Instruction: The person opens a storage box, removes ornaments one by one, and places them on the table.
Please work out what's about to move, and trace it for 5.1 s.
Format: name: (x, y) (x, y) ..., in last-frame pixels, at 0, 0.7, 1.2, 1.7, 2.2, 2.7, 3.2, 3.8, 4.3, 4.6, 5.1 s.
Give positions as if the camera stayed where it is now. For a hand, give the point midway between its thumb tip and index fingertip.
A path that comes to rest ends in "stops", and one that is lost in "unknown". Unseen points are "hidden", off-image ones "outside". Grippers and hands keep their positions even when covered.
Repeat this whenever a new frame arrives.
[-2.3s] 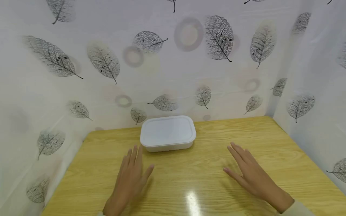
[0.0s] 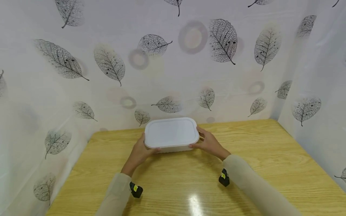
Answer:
white plastic lid: (171, 133) (171, 132) (171, 132) (171, 130) (171, 136) (174, 146) (174, 160) (175, 172) (175, 175) stops
right hand: (192, 136) (192, 136) (193, 135) (193, 135) (197, 140) (202, 152) (205, 166) (207, 180) (205, 181) stops

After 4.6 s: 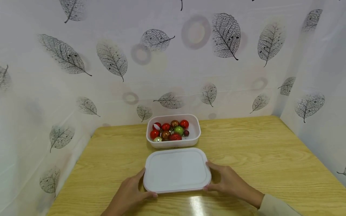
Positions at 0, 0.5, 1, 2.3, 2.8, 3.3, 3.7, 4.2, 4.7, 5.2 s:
left hand: (151, 181) (152, 181) (153, 182) (145, 144) (146, 141) (148, 139) stops
right hand: (205, 175) (204, 175) (205, 175) (191, 134) (187, 130) (185, 130) (185, 132) (187, 133) (186, 136) (186, 136)

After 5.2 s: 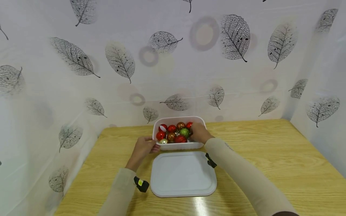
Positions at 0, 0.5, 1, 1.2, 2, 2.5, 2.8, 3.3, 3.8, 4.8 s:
small dark red ornament: (191, 136) (192, 134) (195, 130) (197, 127) (217, 126) (232, 133) (233, 138) (221, 138) (218, 139) (216, 138)
right hand: (192, 138) (192, 136) (194, 133) (195, 130) (217, 126) (232, 134) (233, 139) (221, 139) (218, 139) (216, 129)

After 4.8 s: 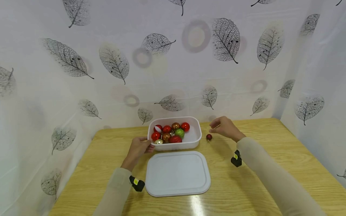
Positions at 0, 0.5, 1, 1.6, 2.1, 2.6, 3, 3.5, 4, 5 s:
large ribbed red ornament: (176, 140) (176, 140) (176, 140) (176, 140) (175, 139) (175, 139) (177, 138) (181, 134) (189, 129) (214, 128)
right hand: (209, 129) (196, 128) (183, 134) (177, 138) (174, 139) (175, 139) (176, 137) (180, 132) (189, 127) (214, 126)

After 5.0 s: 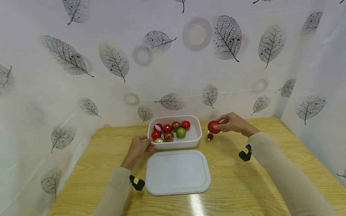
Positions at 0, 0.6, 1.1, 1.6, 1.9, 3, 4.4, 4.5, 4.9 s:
large ribbed red ornament: (214, 127) (222, 134) stops
right hand: (214, 125) (223, 132) (224, 134) (223, 133) (224, 133) (207, 123) (182, 132) stops

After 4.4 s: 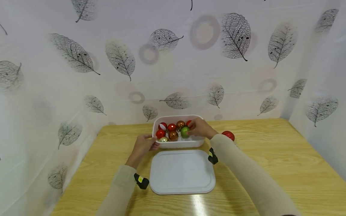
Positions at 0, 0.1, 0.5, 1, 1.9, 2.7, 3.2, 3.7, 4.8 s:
green glitter ornament: (185, 132) (185, 132) (185, 132) (184, 132) (184, 128) (199, 121) (214, 118) (230, 121) (243, 136)
right hand: (187, 131) (187, 131) (186, 132) (184, 132) (184, 129) (199, 121) (214, 118) (231, 121) (244, 135)

